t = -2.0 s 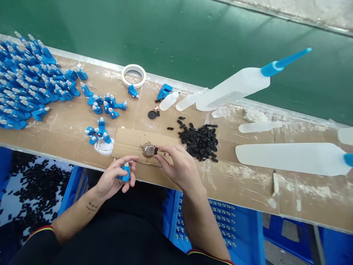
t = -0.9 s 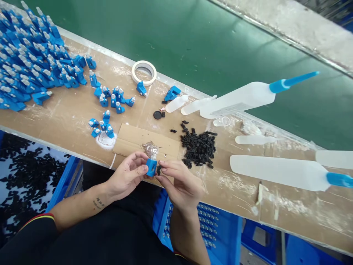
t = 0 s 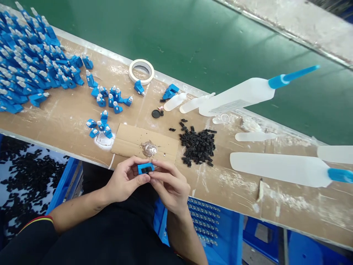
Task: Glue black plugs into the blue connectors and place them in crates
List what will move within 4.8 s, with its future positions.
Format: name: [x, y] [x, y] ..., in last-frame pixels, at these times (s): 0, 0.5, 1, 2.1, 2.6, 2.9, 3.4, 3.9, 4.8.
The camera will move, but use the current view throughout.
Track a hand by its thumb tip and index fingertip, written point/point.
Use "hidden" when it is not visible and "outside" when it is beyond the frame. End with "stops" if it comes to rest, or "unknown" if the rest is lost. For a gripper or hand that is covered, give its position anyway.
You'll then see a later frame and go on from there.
blue connector with white tip: [146, 169] [151, 180] [149, 187] hidden hidden hidden hidden hidden hidden
blue connector with white tip: [94, 132] [94, 132] [94, 132] [94, 132] [94, 132] [94, 132] [97, 129] [122, 172] [128, 168]
small black plug: hidden hidden hidden hidden hidden hidden [196, 162] [149, 181] [159, 158]
left hand: [151, 177]/[151, 164] [148, 188]/[160, 177] [143, 189]/[160, 188] [162, 206]/[175, 205] [148, 199]/[161, 202] unknown
right hand: [151, 177]/[147, 174] [155, 186]/[160, 172] [162, 190]/[157, 181] [184, 227]/[187, 232] [193, 232]/[197, 235] [226, 189]/[218, 185] [197, 165]/[195, 160] [153, 183]/[152, 180] [157, 162]/[154, 154]

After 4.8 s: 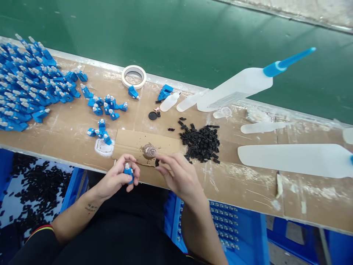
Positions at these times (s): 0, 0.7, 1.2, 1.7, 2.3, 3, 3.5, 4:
blue connector with white tip: [129, 174] [133, 172] [148, 172] [147, 173] [143, 168] [155, 182] [151, 194] [238, 245]
small black plug: [157, 162] [160, 155] [158, 176] [151, 176] hidden hidden hidden hidden
left hand: [134, 178]/[135, 164] [134, 175]/[135, 158] [147, 175]/[148, 163] [149, 177]/[148, 167] [147, 173]/[145, 166] [155, 196]/[158, 182] [149, 194]/[158, 193] [176, 218]/[205, 217]
right hand: [156, 166]/[152, 159] [160, 158]/[156, 152] [157, 180]/[156, 170] [152, 179]/[147, 173] [139, 181]/[149, 165] [160, 185]/[159, 177] [166, 197]/[159, 189] [238, 249]/[233, 247]

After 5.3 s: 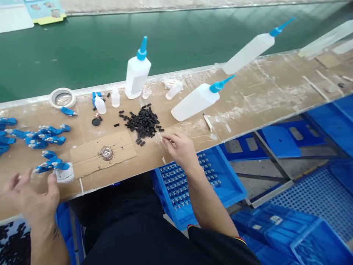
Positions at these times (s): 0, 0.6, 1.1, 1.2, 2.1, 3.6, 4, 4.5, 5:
blue connector with white tip: [43, 169] [35, 179] [101, 184] [101, 184] [86, 186] [94, 176] [99, 183] [109, 186] [117, 192]
small black plug: hidden [145, 147] [118, 171] [114, 177] [107, 157] [98, 174] [102, 184] hidden hidden
right hand: [164, 142]/[161, 142] [144, 147]/[142, 145] [119, 174]/[118, 167] [114, 181]/[112, 173] [106, 160]/[107, 156] [103, 191]/[91, 170] [108, 186]/[100, 170] [112, 183]/[111, 180] [123, 193]/[121, 188]

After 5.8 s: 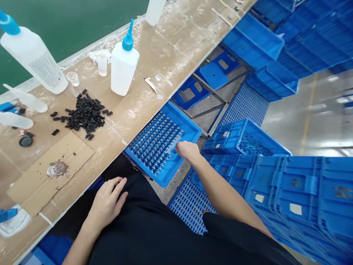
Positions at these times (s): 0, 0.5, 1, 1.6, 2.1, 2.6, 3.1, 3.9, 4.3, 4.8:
blue connector with white tip: [8, 214] [8, 214] [8, 214] [5, 229] outside [58, 235] [56, 229] [52, 222] [58, 212] [63, 212]
small black plug: [90, 137] [90, 137] [90, 137] [94, 144] [85, 167] [74, 190] [59, 219] [59, 178] [64, 201] [66, 207]
left hand: [123, 192]/[127, 178] [117, 194]/[122, 185] [11, 239]/outside [5, 233]/outside outside [59, 233]/[74, 224] [53, 225]/[63, 216] [40, 232]/[46, 212] [42, 224]/[52, 203] [45, 227]/[53, 205]
right hand: [177, 149]/[180, 149] [170, 154]/[174, 152] [125, 134]/[128, 136] [91, 145]/[91, 146] [84, 171]/[79, 173] [57, 237]/[52, 240] [62, 216]/[47, 221] [56, 184]/[53, 183] [56, 214]/[57, 203] [66, 216]/[56, 213]

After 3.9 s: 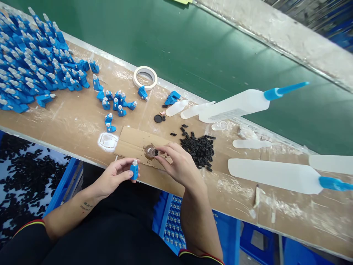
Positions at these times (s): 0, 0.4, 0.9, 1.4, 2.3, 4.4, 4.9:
blue connector with white tip: [134, 171] [150, 177] [152, 180] [145, 167] [159, 186] hidden hidden
blue connector with white tip: [111, 128] [111, 128] [111, 128] [111, 128] [111, 128] [89, 143] [160, 179]
small black plug: [156, 152] [166, 181] [156, 182] hidden hidden hidden hidden
small black plug: hidden hidden hidden hidden hidden [216, 166] [181, 181]
left hand: [136, 172]/[140, 162] [153, 177]/[154, 167] [155, 183]/[155, 170] [146, 168]/[139, 169] [161, 194]/[159, 187] [94, 138]/[100, 126] [177, 185]/[171, 184]
right hand: [158, 156]/[155, 152] [166, 187]/[165, 177] [155, 187]/[156, 179] [142, 187]/[150, 164] [167, 189]/[165, 180] [219, 168]/[212, 166] [181, 184]/[180, 176]

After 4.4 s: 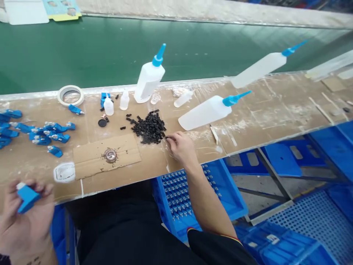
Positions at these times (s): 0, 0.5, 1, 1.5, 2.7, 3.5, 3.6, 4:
blue connector with white tip: [27, 197] [112, 184] [98, 198] [87, 191] [100, 184] [95, 178] [96, 179] [108, 191]
small black plug: [167, 138] [128, 174] [118, 166] [111, 160] [110, 183] [101, 177] [101, 178] hidden
left hand: [30, 189]/[30, 175] [124, 181]/[125, 182] [108, 191]/[113, 197] [89, 192]/[89, 178] [102, 189]/[101, 176] [99, 181]/[97, 176] [98, 183]/[98, 177] [114, 201]/[114, 183]
right hand: [169, 138]/[166, 139] [129, 177]/[126, 171] [104, 202]/[103, 194] [111, 163]/[109, 159] [112, 188]/[106, 179] [100, 201]/[97, 173] [102, 202]/[99, 173] [110, 193]/[109, 182]

